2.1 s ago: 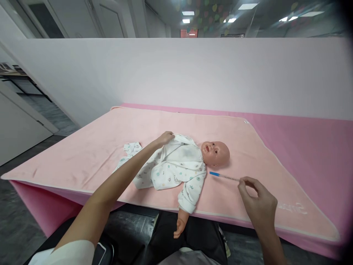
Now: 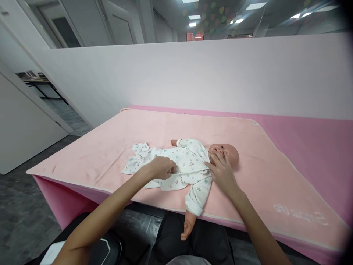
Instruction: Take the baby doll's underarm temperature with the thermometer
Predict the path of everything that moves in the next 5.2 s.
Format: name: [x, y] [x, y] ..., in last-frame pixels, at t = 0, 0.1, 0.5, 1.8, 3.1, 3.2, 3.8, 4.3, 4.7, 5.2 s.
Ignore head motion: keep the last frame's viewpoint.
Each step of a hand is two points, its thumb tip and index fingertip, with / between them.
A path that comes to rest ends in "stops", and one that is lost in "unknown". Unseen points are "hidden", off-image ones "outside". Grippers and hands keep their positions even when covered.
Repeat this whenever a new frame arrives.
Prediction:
left hand: [167, 174]/[172, 174] [169, 176]/[173, 173] [189, 141]/[188, 139] [186, 141]/[184, 148] [186, 141]/[184, 147] [186, 141]/[184, 147] [186, 141]/[184, 147] [186, 141]/[184, 147] [187, 140]/[188, 138] [210, 169]/[209, 159]
right hand: [213, 166]/[205, 163] [213, 167]/[205, 163] [225, 148]/[220, 143] [228, 148]/[227, 142] [224, 151]/[224, 141] [227, 149]/[225, 141] [229, 148]/[227, 141] [233, 145]/[228, 142] [237, 144]/[226, 145] [224, 151]/[224, 143]

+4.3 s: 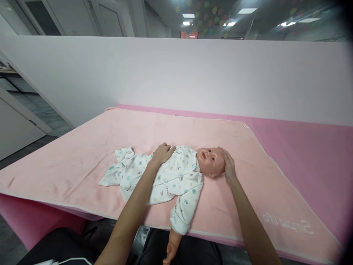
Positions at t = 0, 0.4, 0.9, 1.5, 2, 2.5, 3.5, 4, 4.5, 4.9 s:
left hand: [175, 147]/[173, 153] [176, 147]/[177, 144] [199, 180]/[198, 168] [194, 166]/[194, 163] [197, 175]/[197, 168] [195, 168]/[195, 166] [176, 149]/[177, 150] [176, 146]/[175, 146] [174, 144]/[177, 145] [194, 170]/[196, 169]
right hand: [224, 152]/[219, 149] [228, 151]/[217, 151] [214, 159]/[215, 150] [226, 155]/[217, 153] [230, 154]/[232, 146] [223, 154]/[219, 149] [222, 155]/[220, 149] [204, 162]/[198, 161] [187, 158]/[185, 158] [240, 169]/[228, 166]

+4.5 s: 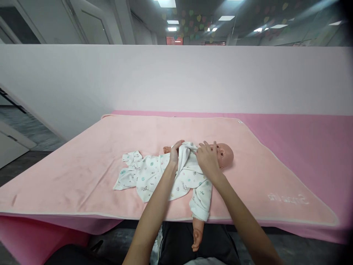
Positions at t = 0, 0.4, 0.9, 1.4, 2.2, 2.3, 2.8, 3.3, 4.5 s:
glass thermometer with blue cap: hidden [221, 146] [230, 175] [227, 180] [233, 182] stops
left hand: [183, 142]/[185, 143] [206, 163]/[206, 163] [203, 164]/[206, 163] [201, 158]/[203, 157] [199, 156]/[202, 155] [201, 157]/[203, 157] [201, 158]/[203, 157] [201, 159]/[202, 153] [199, 158]/[200, 153]
right hand: [198, 153]/[195, 153] [252, 151]/[241, 152] [250, 179]/[242, 178] [228, 179]/[224, 173] [203, 162]/[201, 160] [204, 163]/[200, 160] [202, 162]/[199, 158] [201, 162]/[199, 156] [200, 161]/[200, 155]

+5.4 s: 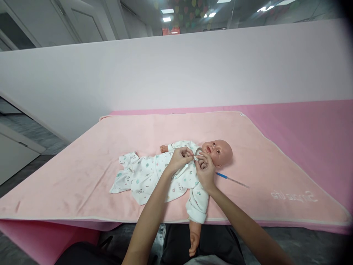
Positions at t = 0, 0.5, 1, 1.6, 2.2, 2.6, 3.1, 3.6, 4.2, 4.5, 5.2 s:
white patterned baby onesie: [172, 175] [172, 175] [171, 175] [172, 175] [171, 175] [172, 174] [169, 176] [168, 177] [166, 178] [165, 179] [168, 176]
left hand: [193, 158]/[193, 156] [193, 158]/[194, 156] [193, 158]/[196, 156] [192, 159]/[196, 158] [194, 157]/[195, 156] [190, 172]/[191, 165] [180, 172]/[183, 167] [181, 171]/[182, 167] [186, 171]/[185, 164] [183, 171]/[185, 166] [183, 171]/[183, 170]
right hand: [197, 161]/[199, 153] [196, 161]/[198, 157] [196, 162]/[197, 159] [198, 161]/[197, 161] [197, 161]/[194, 157] [198, 161]/[194, 156] [191, 171]/[183, 167] [189, 169]/[186, 168] [190, 168]/[187, 166] stops

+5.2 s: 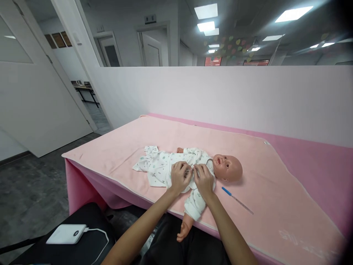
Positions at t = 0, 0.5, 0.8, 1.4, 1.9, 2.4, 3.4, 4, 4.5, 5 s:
left hand: [191, 170]/[191, 169] [188, 168]/[190, 168] [187, 167]/[189, 168] [172, 167]/[175, 164] [172, 171]/[178, 166] [179, 170]/[182, 168] [181, 170]/[183, 168] [181, 170]/[182, 167] [181, 170]/[183, 169] [180, 171]/[180, 171]
right hand: [195, 169]/[194, 166] [192, 170]/[191, 167] [194, 170]/[192, 167] [196, 169]/[196, 166] [184, 171]/[182, 169] [186, 171]/[185, 169] stops

